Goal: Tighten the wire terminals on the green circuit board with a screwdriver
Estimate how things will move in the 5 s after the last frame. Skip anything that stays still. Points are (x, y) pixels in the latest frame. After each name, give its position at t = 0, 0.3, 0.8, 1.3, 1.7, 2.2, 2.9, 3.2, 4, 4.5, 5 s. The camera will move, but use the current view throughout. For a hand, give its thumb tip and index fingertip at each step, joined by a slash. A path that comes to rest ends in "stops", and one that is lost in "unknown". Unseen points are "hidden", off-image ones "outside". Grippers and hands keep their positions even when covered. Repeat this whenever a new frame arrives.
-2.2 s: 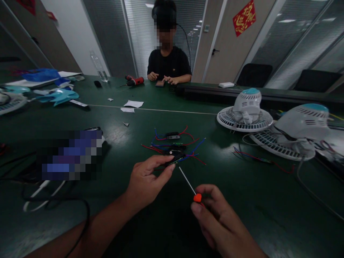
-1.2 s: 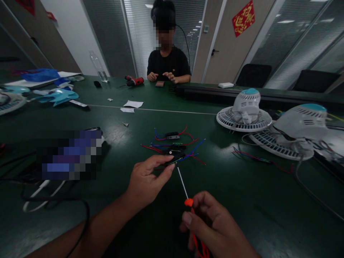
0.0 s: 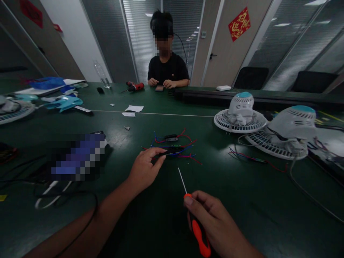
orange-handled screwdriver: (191, 206) (193, 206) (193, 205) (233, 173) (257, 160) (221, 179) (215, 179) (213, 172) (198, 149) (185, 160) (185, 159)
green circuit board with red and blue wires: (258, 160) (258, 160) (258, 160) (258, 160) (255, 158) (195, 177) (177, 191) (176, 182) stops
left hand: (163, 156)/(167, 153) (164, 157)/(168, 155) (163, 158)/(166, 157) (177, 180)/(166, 190) (177, 183)/(167, 193) (186, 194)/(185, 182) (175, 206)/(175, 186) (172, 185)/(175, 182) (172, 186)/(172, 182) stops
right hand: (182, 193)/(185, 212) (186, 195)/(188, 214) (187, 196)/(189, 213) (227, 175)/(227, 180) (249, 163)/(250, 156) (199, 181)/(197, 178) (217, 188)/(213, 186) (217, 178)/(210, 172) (197, 139)/(201, 134) (183, 153)/(186, 155) (183, 153)/(187, 154)

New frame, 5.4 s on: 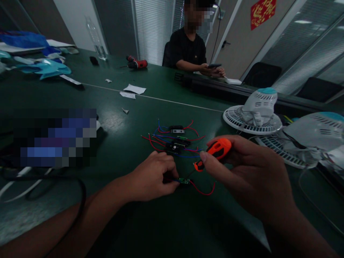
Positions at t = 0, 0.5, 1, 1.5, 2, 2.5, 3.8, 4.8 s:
orange-handled screwdriver: (204, 161) (202, 168) (202, 165) (204, 161) (205, 163) (206, 161) (209, 160) (206, 157)
right hand: (202, 154)/(208, 157) (186, 158)/(199, 167) (190, 161)/(192, 154) (186, 155)/(196, 157) (195, 157)/(199, 156) (193, 156)/(201, 161) (189, 152)/(196, 161) (192, 152)/(194, 137)

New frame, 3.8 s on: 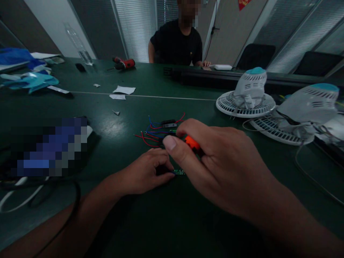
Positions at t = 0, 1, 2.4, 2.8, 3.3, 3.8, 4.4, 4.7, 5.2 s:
right hand: (167, 140)/(179, 149) (174, 141)/(176, 126) (167, 141)/(179, 147) (173, 143)/(177, 138) (176, 146)/(171, 127) (172, 138)/(176, 134) (174, 140)/(176, 129) (179, 142)/(187, 126) (184, 144)/(185, 134)

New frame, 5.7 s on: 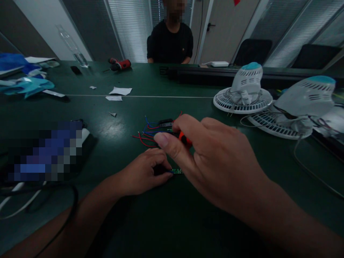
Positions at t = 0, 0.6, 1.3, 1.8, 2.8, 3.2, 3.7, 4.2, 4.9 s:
right hand: (163, 136)/(174, 139) (162, 144)/(180, 132) (159, 135)/(179, 145) (169, 138)/(178, 126) (170, 140)/(176, 138) (176, 143)/(181, 133) (168, 137)/(187, 148) (169, 149)/(182, 134) (175, 149)/(176, 142)

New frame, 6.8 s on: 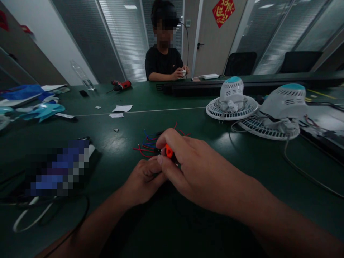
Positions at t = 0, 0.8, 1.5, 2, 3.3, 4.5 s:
orange-handled screwdriver: (169, 153) (168, 151) (167, 148) stops
left hand: (171, 171)/(167, 188) (171, 169)/(170, 182) (171, 170)/(178, 173) (171, 168)/(177, 177) (170, 168)/(172, 181) (170, 170)/(172, 179)
right hand: (164, 157)/(157, 151) (152, 154)/(152, 139) (159, 153)/(163, 147) (160, 149)/(159, 143) (163, 150)/(155, 136) (159, 153)/(154, 137)

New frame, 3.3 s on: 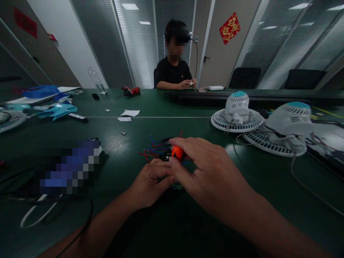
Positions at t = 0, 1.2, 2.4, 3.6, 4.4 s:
left hand: (177, 176)/(178, 189) (176, 178)/(178, 188) (176, 177)/(171, 188) (179, 180)/(181, 181) (177, 180)/(180, 187)
right hand: (173, 158)/(166, 144) (169, 160)/(165, 144) (165, 160)/(170, 139) (167, 156)/(165, 147) (167, 157)/(163, 144)

